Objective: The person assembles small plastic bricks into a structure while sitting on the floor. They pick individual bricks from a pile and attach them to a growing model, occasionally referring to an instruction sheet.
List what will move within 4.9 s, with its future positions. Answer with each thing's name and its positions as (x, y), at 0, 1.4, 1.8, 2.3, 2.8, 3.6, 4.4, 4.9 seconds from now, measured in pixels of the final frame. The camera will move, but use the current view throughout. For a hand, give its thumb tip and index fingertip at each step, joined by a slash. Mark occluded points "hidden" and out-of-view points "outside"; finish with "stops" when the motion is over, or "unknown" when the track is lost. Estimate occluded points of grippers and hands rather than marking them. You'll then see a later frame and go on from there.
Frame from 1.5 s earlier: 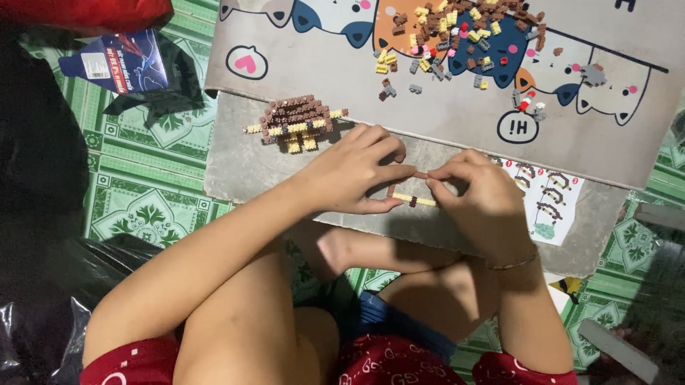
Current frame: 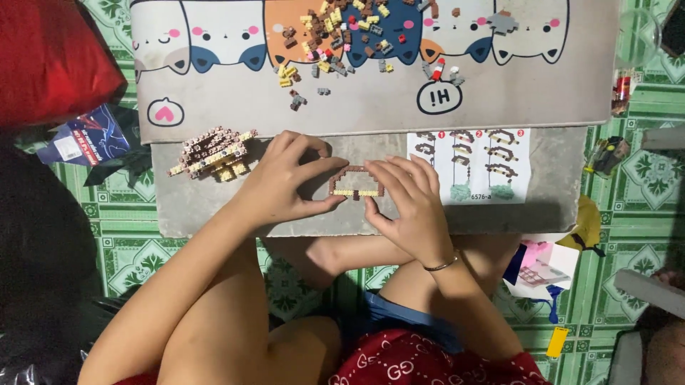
small yellow brick: hidden hidden (372, 71) (379, 179) stops
right hand: (366, 197)/(363, 162) (367, 28)/(369, 27) (379, 81)/(380, 68) (387, 188)/(382, 185) (384, 191)/(378, 186) (387, 189)/(382, 184) (384, 166)/(376, 164) (459, 13)/(454, 6)

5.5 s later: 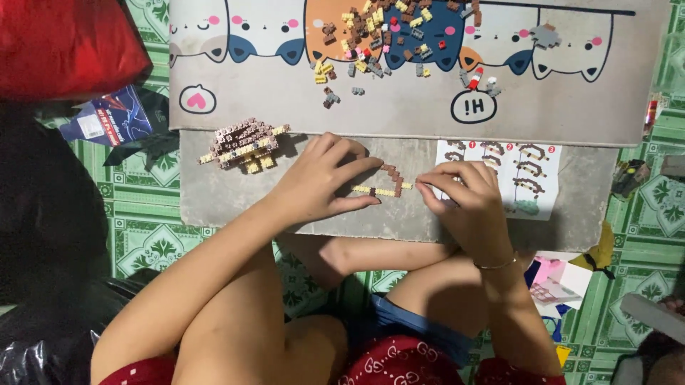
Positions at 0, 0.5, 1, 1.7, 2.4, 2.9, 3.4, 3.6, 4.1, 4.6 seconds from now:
small yellow brick: (407, 185) (408, 186) (408, 186) (401, 202) (362, 214) (354, 200) (352, 189) hidden hidden hidden
small brown brick: (416, 183) (415, 186) (415, 187) (408, 206) hidden hidden hidden hidden hidden hidden
small yellow brick: hidden hidden hidden hidden (386, 64) (425, 173) (425, 175) (424, 180) (414, 177) (413, 177)
left hand: (379, 203)/(377, 163) (379, 203)/(379, 163) (380, 203)/(379, 164) (373, 205)/(383, 170) (371, 211)/(383, 151) (377, 218)/(369, 165) (373, 204)/(366, 168) stops
right hand: (421, 182)/(419, 177) (420, 191)/(419, 183) (418, 190)/(419, 185) (419, 157)/(422, 146) (398, 72)/(392, 63) (430, 180)/(428, 178) (427, 182)/(425, 176) (427, 186)/(426, 180) (418, 183)/(416, 177) (419, 183)/(417, 176)

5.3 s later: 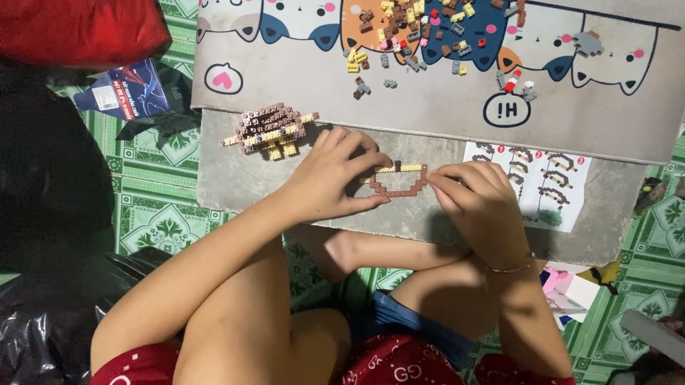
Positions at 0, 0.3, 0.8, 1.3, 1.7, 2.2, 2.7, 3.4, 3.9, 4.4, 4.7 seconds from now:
small brown brick: (445, 50) (445, 50) (444, 47) (440, 164) (442, 175) stops
right hand: (434, 181)/(431, 178) (460, 146)/(453, 141) (456, 46)/(461, 43) (445, 172)/(441, 164) (446, 176)/(446, 172) (442, 179)/(441, 173) stops

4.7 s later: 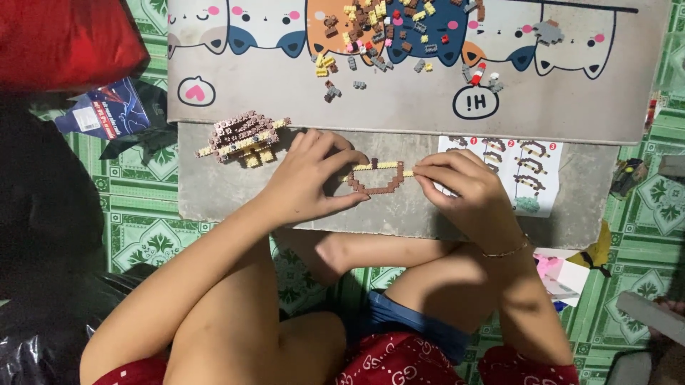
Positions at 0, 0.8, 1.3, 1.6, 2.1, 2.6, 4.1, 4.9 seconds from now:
brown and yellow brick model: (245, 138) (245, 138) (245, 138) (245, 138) (245, 138) (245, 138) (256, 144) (361, 172)
brown and yellow brick arch: (376, 178) (377, 177) (377, 177) (376, 177) (376, 178) (375, 178) (364, 204) (376, 198)
small yellow brick: (346, 179) (346, 179) (346, 178) (345, 178) (345, 179) (344, 180) (393, 218) (416, 202)
small brown brick: hidden hidden hidden hidden hidden hidden (400, 221) (425, 203)
small yellow brick: (408, 173) (408, 172) (408, 173) (408, 172) (408, 173) (408, 173) (334, 194) (336, 194)
small brown brick: (415, 172) (414, 172) (415, 172) (416, 171) (415, 173) (415, 173) (328, 190) (328, 193)
left hand: (366, 200)/(361, 163) (367, 199)/(362, 162) (367, 199)/(362, 162) (366, 200)/(363, 163) (366, 200)/(363, 163) (366, 200)/(363, 163) (242, 170)/(225, 128) (341, 191)/(347, 146)
right hand: (420, 173)/(418, 171) (418, 173)/(419, 171) (417, 173)/(418, 173) (419, 175)/(420, 170) (420, 173)/(419, 170) (419, 174)/(419, 170) (374, 225)/(394, 181) (391, 222)/(394, 176)

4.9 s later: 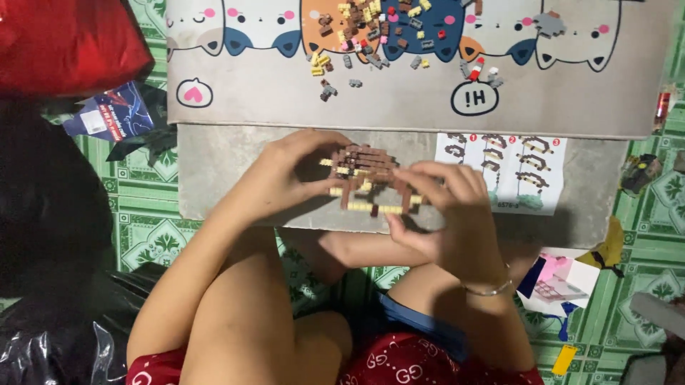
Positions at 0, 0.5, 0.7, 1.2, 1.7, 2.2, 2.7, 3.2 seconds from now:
brown and yellow brick arch: (376, 195) (367, 166) (367, 165) (366, 166) (364, 168) (366, 169) (370, 171) (368, 165)
small yellow brick: (416, 199) (404, 171) (404, 172) hidden hidden hidden hidden hidden
small brown brick: (426, 200) (414, 173) (414, 174) hidden hidden hidden hidden hidden
small yellow brick: (336, 191) (329, 160) (330, 161) (331, 160) (329, 161) hidden hidden hidden
small brown brick: (327, 190) (321, 158) (322, 159) (323, 159) (321, 159) hidden hidden hidden
left hand: (341, 188)/(346, 143) (337, 185)/(337, 148) (336, 183)/(336, 150) (336, 185)/(336, 152) (338, 186)/(335, 140) (353, 177)/(365, 141) (347, 178)/(362, 143) (351, 185)/(358, 144)
right hand: (392, 219)/(393, 172) (378, 181)/(383, 144) (378, 182)/(384, 145) (376, 194)/(393, 140) (367, 205)/(377, 151) (368, 200)/(379, 150) (371, 201)/(379, 150) (386, 191)/(380, 141)

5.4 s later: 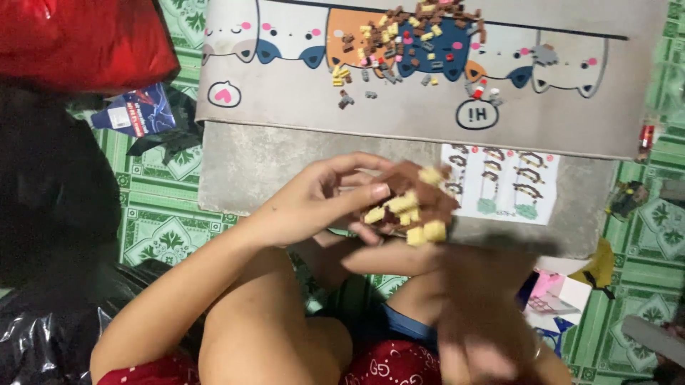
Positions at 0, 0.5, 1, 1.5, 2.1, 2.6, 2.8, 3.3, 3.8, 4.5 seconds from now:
brown and yellow brick model: (412, 200) (451, 195) (457, 226) (489, 356) outside outside outside outside outside outside
brown and yellow brick arch: (407, 192) (447, 186) (454, 220) (485, 376) hidden hidden hidden hidden hidden hidden
left hand: (373, 198)/(391, 174) (409, 182)/(421, 164) (414, 216)/(417, 181) outside outside outside outside outside outside outside
right hand: (413, 266)/(382, 229) (399, 338)/(392, 291) outside/(573, 328) (487, 376)/(538, 286) outside/(566, 348) outside outside/(577, 352) outside/(598, 375) outside outside

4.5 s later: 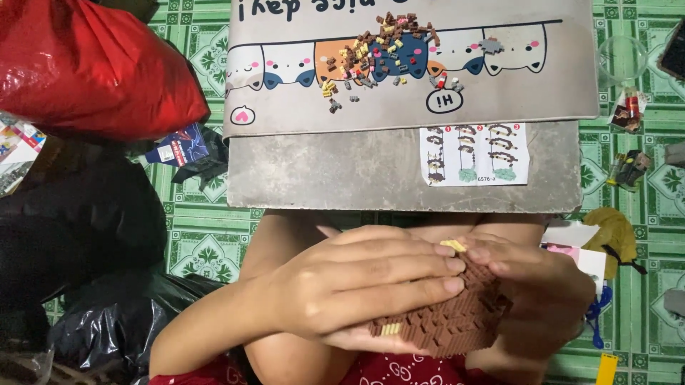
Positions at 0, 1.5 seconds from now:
brown and yellow brick model: (447, 305) (432, 307)
right hand: (472, 342)/(497, 270) (449, 352)/(473, 271)

